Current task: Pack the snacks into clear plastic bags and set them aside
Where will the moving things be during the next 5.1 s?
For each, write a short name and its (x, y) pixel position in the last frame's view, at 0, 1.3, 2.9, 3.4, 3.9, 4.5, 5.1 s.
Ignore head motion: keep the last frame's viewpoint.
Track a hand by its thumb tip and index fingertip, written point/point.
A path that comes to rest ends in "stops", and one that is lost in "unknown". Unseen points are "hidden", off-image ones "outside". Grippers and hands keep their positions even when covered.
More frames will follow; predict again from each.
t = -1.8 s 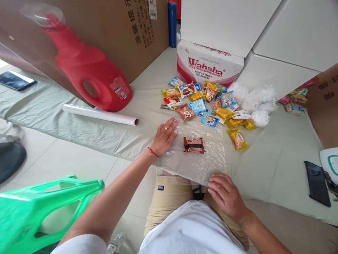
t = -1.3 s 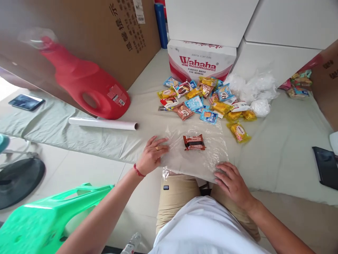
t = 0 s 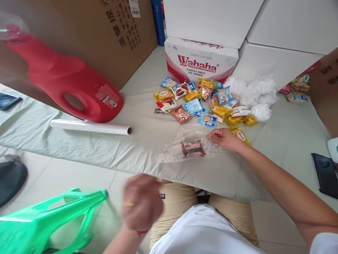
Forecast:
clear plastic wrap sheet: (190, 147) (189, 155) (191, 147) (197, 150) (198, 142) (205, 146) (203, 143)
left hand: (156, 179)/(159, 176) (159, 139)/(158, 143) (163, 147)/(161, 159) (156, 192)/(157, 192) (203, 161)/(207, 150) (187, 151)/(188, 144) (187, 149)/(188, 144)
right hand: (207, 137)/(215, 142) (207, 138)/(213, 141) (204, 136)/(215, 139) (205, 138)/(217, 140) (204, 138)/(216, 140) (196, 134)/(188, 125) (190, 132)/(187, 128)

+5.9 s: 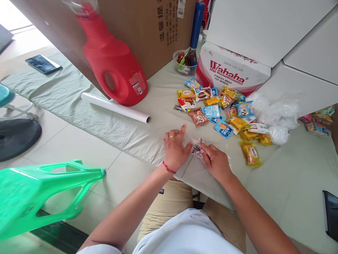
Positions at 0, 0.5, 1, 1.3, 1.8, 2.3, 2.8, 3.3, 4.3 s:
clear plastic wrap sheet: (198, 147) (192, 145) (193, 141) (193, 140) (193, 142) (196, 147) (189, 142) (189, 141) (211, 156)
left hand: (190, 142)/(186, 127) (182, 131)/(180, 131) (191, 126)/(188, 127) (190, 134)/(188, 121) (181, 130)/(178, 125) (199, 135)/(195, 144) (176, 142)/(172, 147) (191, 139)/(184, 142) (199, 151)/(197, 149)
right hand: (203, 151)/(198, 143) (203, 150)/(200, 141) (203, 151)/(201, 141) (203, 151)/(200, 141) (205, 148)/(201, 139) (200, 151)/(200, 140) (198, 156)/(193, 143) (192, 155)/(192, 142) (231, 143)/(230, 141)

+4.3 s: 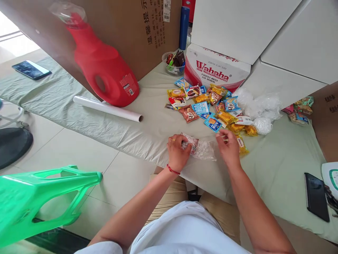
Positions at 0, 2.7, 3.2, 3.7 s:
clear plastic bowl: (174, 63) (174, 63) (174, 60) (166, 63)
left hand: (190, 144)/(187, 142) (174, 149)/(179, 148) (175, 72)/(176, 63) (165, 80)/(164, 82)
right hand: (217, 134)/(218, 133) (287, 114)/(285, 121) unknown

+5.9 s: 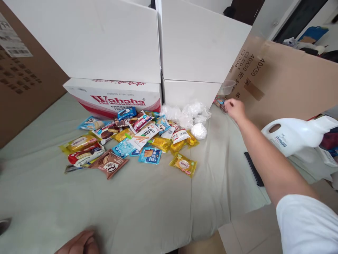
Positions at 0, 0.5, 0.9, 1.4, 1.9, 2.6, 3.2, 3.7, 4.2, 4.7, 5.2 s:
yellow cake packet: (184, 164) (184, 164) (184, 164) (184, 164) (184, 164) (182, 166) (156, 136) stops
crumpled clear plastic wrap: hidden hidden hidden (195, 113) (176, 137) (137, 173) (146, 172) (153, 172) (154, 176) (157, 173) (160, 170)
right hand: (227, 102)/(224, 104) (221, 143)/(220, 145) (198, 127)/(197, 124) (195, 110)/(199, 112) (181, 144)/(186, 141) (183, 171)/(183, 159) (148, 156)/(151, 148) (159, 170)/(163, 169) (160, 172)/(164, 172) (163, 170)/(163, 170) (175, 161)/(178, 160)

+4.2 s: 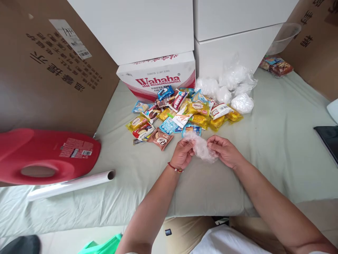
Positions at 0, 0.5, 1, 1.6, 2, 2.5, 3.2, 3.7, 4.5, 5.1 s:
crumpled clear plastic wrap: (202, 147) (204, 145) (209, 141) (204, 147) (214, 150) (217, 152) (224, 157) (217, 157) (223, 163) (208, 155)
left hand: (196, 141)/(195, 141) (196, 140)/(199, 145) (191, 138)/(188, 131) (187, 136)/(184, 136) (188, 137)/(189, 141) (191, 152)/(188, 144) (197, 152)/(187, 149) (197, 148)/(199, 146) (201, 162)/(203, 162) (186, 158)/(186, 160)
right hand: (209, 143)/(209, 145) (210, 142)/(209, 142) (222, 133)/(223, 133) (217, 140)/(217, 143) (234, 135)/(234, 137) (243, 138)/(242, 139) (211, 172)/(212, 159) (229, 155)/(232, 156) (239, 148)/(240, 141) (230, 157)/(229, 159)

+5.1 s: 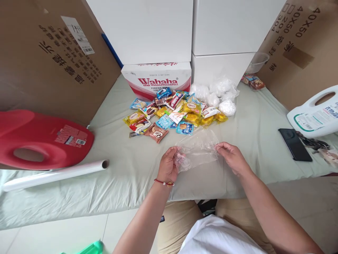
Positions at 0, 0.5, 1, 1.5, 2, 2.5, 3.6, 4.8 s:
crumpled clear plastic wrap: (197, 150) (194, 160) (200, 164) (196, 164) (194, 164) (199, 165) stops
white snack packet: (177, 117) (177, 117) (177, 117) (177, 117) (177, 117) (177, 117) (173, 110) (188, 157)
left hand: (179, 146)/(179, 149) (173, 148)/(172, 151) (180, 145)/(177, 151) (174, 151)/(171, 155) (168, 156)/(172, 154) (183, 153)/(179, 142) (174, 151)/(169, 140) unknown
right hand: (215, 146)/(214, 149) (222, 146)/(224, 149) (224, 136)/(220, 132) (198, 161)/(198, 145) (198, 169)/(192, 156) (227, 157)/(227, 145) (177, 111)/(175, 109) (196, 163)/(191, 154)

